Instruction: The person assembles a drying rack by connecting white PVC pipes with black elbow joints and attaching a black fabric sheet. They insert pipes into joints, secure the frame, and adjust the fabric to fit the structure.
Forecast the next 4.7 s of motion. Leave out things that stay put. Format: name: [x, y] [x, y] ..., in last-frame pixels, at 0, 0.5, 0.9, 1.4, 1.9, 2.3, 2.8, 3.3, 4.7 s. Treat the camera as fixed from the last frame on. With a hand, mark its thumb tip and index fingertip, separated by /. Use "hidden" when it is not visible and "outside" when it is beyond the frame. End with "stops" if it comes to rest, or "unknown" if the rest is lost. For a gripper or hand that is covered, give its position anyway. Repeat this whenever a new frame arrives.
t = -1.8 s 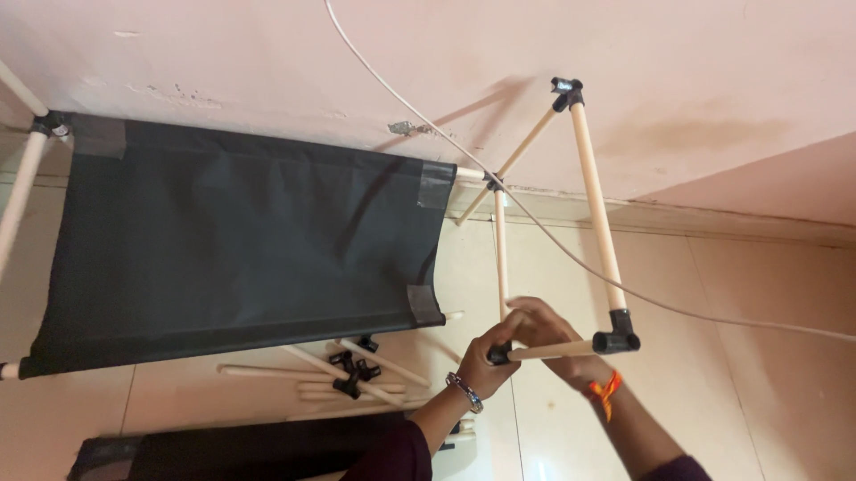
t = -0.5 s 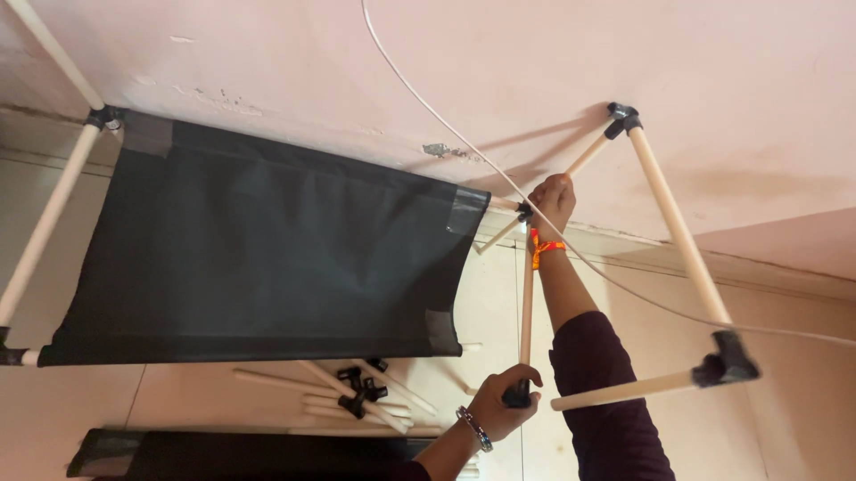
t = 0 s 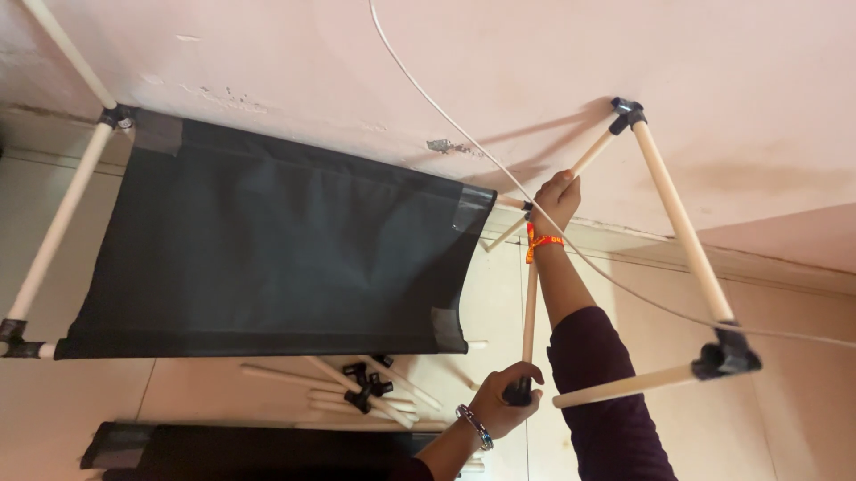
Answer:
white PVC pipe: [683, 222] [692, 220] [667, 250] [701, 213] [510, 279] [596, 243] [522, 244] [433, 245] [289, 353]
white PVC pipe: [583, 163] [588, 164] [588, 170] [589, 166] [531, 178] [580, 186] [609, 256] [556, 297] [467, 433]
white PVC pipe: [626, 386] [632, 386] [593, 405] [646, 380] [579, 396] [530, 407] [437, 356] [327, 332] [199, 443]
black elbow joint: [627, 114] [633, 117] [636, 124] [634, 117] [505, 141] [601, 132] [608, 198] [545, 230] [450, 328]
black elbow joint: [728, 354] [739, 350] [685, 396] [761, 336] [497, 428] [575, 373] [425, 292] [322, 273] [159, 372]
left hand: [542, 396]/[540, 386] [540, 399]/[538, 388] [541, 397]/[538, 388] [543, 403]/[539, 390] [542, 396]/[540, 385] [544, 400]/[540, 380] [529, 414]/[527, 372] [420, 311]/[405, 282] [482, 324]/[435, 327]
right hand: [571, 167]/[553, 183] [574, 172]/[557, 184] [576, 173]/[560, 183] [573, 171]/[559, 185] [535, 180]/[537, 185] [572, 192]/[560, 202] [599, 258]/[594, 268] [548, 302]/[545, 326] [465, 352]/[441, 372]

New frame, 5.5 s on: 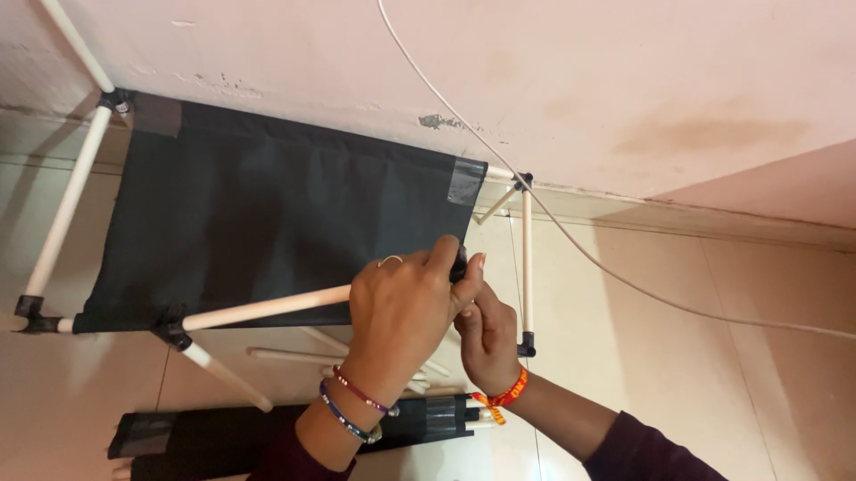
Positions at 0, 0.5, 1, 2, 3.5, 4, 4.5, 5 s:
white PVC pipe: [297, 303] [307, 285] [308, 284] [327, 299] [306, 261] [281, 290] [228, 293] [307, 303]
white PVC pipe: [479, 341] [475, 368] [465, 367] hidden hidden hidden hidden hidden
white PVC pipe: [229, 378] [240, 354] [234, 360] [223, 359] hidden hidden hidden hidden
black elbow joint: [457, 265] [449, 274] [448, 272] [474, 311] [452, 317] [435, 322] [419, 371] [388, 371]
black elbow joint: [173, 330] [201, 294] [199, 293] [212, 292] [192, 217] [155, 268] [117, 270] [257, 221]
left hand: [483, 263]/[442, 274] [468, 271]/[442, 273] [463, 267]/[436, 274] [493, 309]/[456, 313] [435, 333]/[423, 311] [421, 335]/[407, 319] [385, 348]/[363, 350] [337, 413]/[336, 409]
right hand: [467, 302]/[456, 280] [465, 311]/[448, 334] [467, 304]/[444, 339] [383, 363]/[365, 362] [465, 290]/[445, 322] [436, 304]/[429, 320] [405, 382]/[413, 367] [386, 386]/[379, 362]

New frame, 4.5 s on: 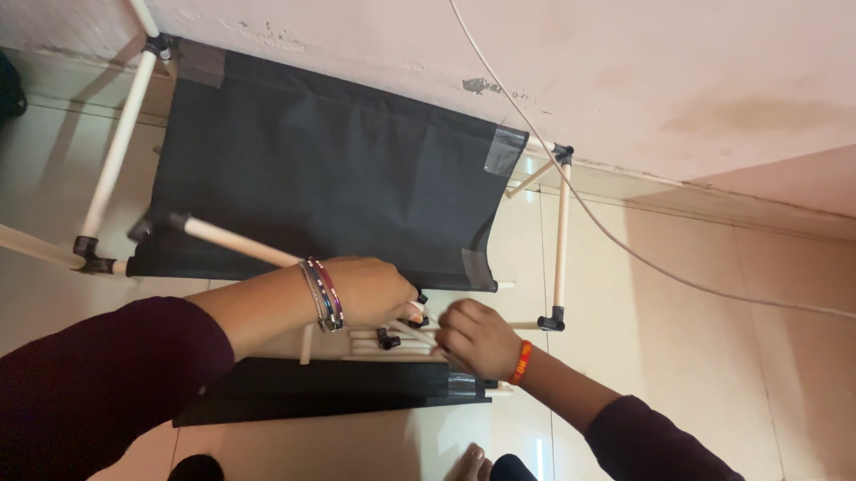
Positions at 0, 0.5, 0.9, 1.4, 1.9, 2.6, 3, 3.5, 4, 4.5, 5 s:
white PVC pipe: [265, 253] [334, 270] [371, 296] [441, 332] [448, 344] [456, 350] [452, 361] [476, 323] [457, 358] [478, 335] [359, 319]
black elbow joint: [445, 341] [407, 341] hidden hidden hidden hidden hidden hidden hidden hidden hidden
black elbow joint: [160, 222] [288, 184] [361, 205] [372, 227] [386, 258] [382, 276] [382, 291] [363, 291] [377, 283] [333, 314] [320, 319]
left hand: [416, 316]/[392, 317] [361, 377]/[359, 374] [361, 401]/[356, 400] [391, 282]/[425, 254] [407, 271]/[384, 250] [396, 296]/[397, 253] [382, 331]/[383, 276] [381, 261]/[342, 309] [389, 307]/[380, 277] [358, 300]/[328, 317] [319, 325]/[307, 326]
right hand: [431, 351]/[440, 336] [405, 355]/[398, 332] [409, 264]/[371, 261] [422, 236]/[409, 254] [414, 269]/[400, 295] [398, 276]/[393, 305] [399, 298]/[398, 332] [377, 305]/[388, 296] [398, 284]/[396, 313] [384, 325]/[384, 306] [361, 333]/[356, 311]

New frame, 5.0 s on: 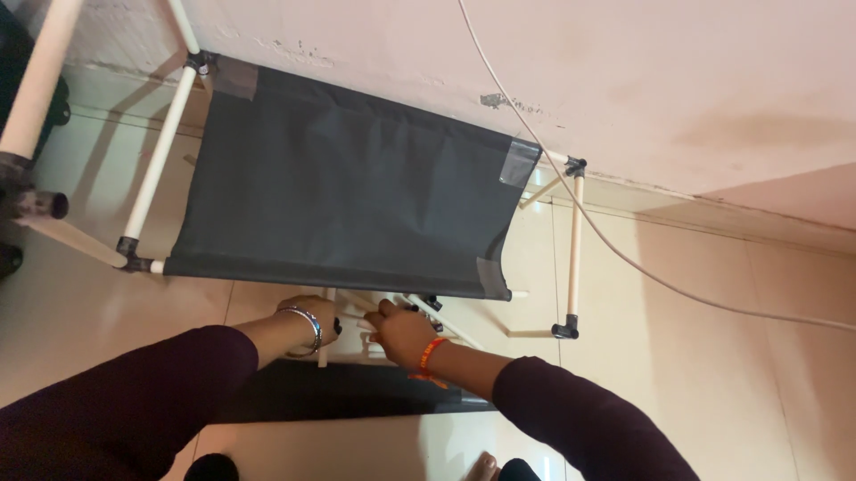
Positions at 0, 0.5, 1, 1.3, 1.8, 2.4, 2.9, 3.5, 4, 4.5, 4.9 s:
black elbow joint: [334, 326] [341, 325] [331, 332] [358, 339] [369, 330] [334, 335] [342, 348] [329, 348] stops
U-shaped white pipe frame with black joints: [40, 73] [40, 73] [40, 73] [40, 73] [40, 73] [40, 73] [40, 73] [40, 73] [40, 73] [73, 56] [70, 50]
left hand: [334, 333]/[321, 333] [348, 341]/[338, 340] [327, 342]/[324, 328] [352, 347]/[356, 335] [369, 349]/[369, 336] [331, 352]/[335, 337] [335, 353]/[338, 343] [305, 334]/[321, 323] [182, 356]/[179, 344] [157, 248]/[183, 246] [172, 262]/[185, 260]
right hand: [374, 341]/[369, 319] [369, 344]/[365, 320] [391, 326]/[386, 309] [404, 346]/[396, 322] [420, 343]/[417, 327] [420, 346]/[415, 328] [419, 350]/[409, 328] [399, 345]/[394, 336] [237, 302]/[226, 272] [109, 253]/[100, 250] [111, 270]/[116, 281]

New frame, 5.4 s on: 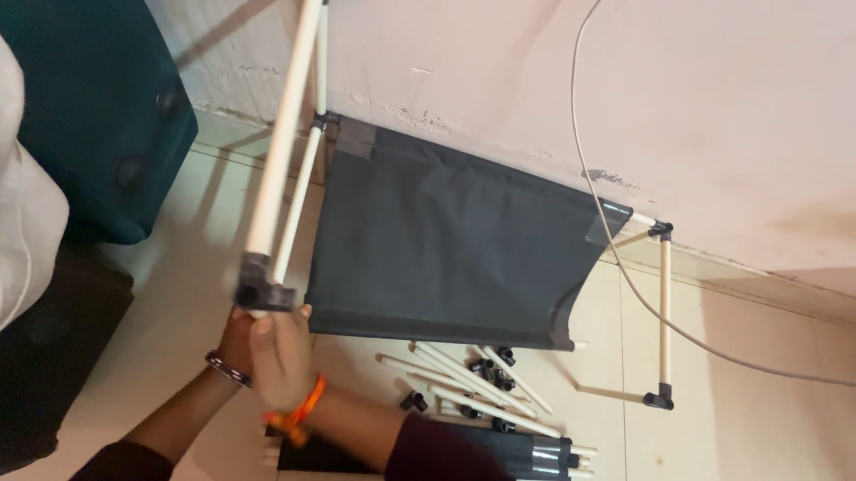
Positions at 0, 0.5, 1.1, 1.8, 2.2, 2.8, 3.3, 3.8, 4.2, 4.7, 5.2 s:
U-shaped white pipe frame with black joints: [285, 123] [267, 118] [288, 119] [299, 117] [290, 138] [302, 166] [293, 142] [302, 187] [321, 182] [308, 128] [288, 210]
left hand: [284, 315]/[280, 306] [281, 305]/[272, 301] [297, 311]/[288, 305] [307, 305]/[285, 316] [305, 317]/[281, 329] [300, 330]/[279, 347] [298, 335]/[276, 344] [282, 325]/[290, 326] [297, 327]/[297, 327] [299, 331]/[287, 332] [302, 335]/[284, 339]
right hand: [270, 330]/[249, 315] [255, 302]/[239, 327] [263, 307]/[242, 290] [361, 153]/[354, 146] [337, 88]/[343, 81] [352, 85]/[348, 76] [349, 90]/[350, 86] [341, 89]/[333, 99] [345, 89]/[340, 95] [342, 67]/[345, 105] [337, 90]/[341, 100]

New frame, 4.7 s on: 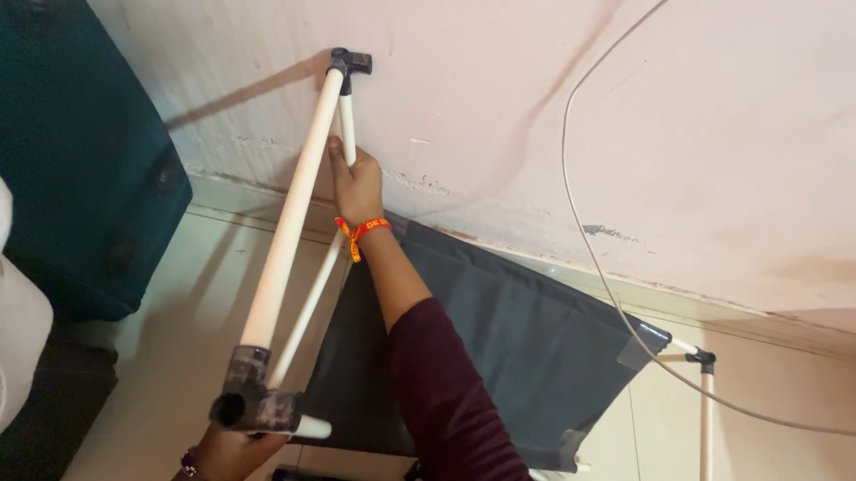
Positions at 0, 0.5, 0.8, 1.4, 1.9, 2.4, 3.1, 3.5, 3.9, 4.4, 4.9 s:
U-shaped white pipe frame with black joints: [296, 207] [274, 298] [398, 230] [342, 285] [326, 321] [402, 275] [396, 300] [448, 332] [440, 371] [429, 395] [412, 375]
left hand: [290, 414]/[277, 416] [293, 421]/[273, 428] [286, 420]/[273, 423] [290, 416]/[274, 420] [291, 396]/[275, 404] [189, 341]/[214, 311] [296, 313]/[287, 298] [352, 344]/[341, 329] [331, 308]/[323, 342] [314, 320]/[319, 347] [314, 315]/[308, 333]
right hand: [332, 138]/[336, 173] [327, 162]/[331, 171] [342, 148]/[339, 170] [336, 158]/[339, 187] [419, 258]/[428, 267] [496, 346]/[498, 363] [487, 369]/[473, 380] [564, 338]/[539, 322] [561, 422]/[566, 386] [586, 385]/[565, 336] [521, 368]/[521, 363]

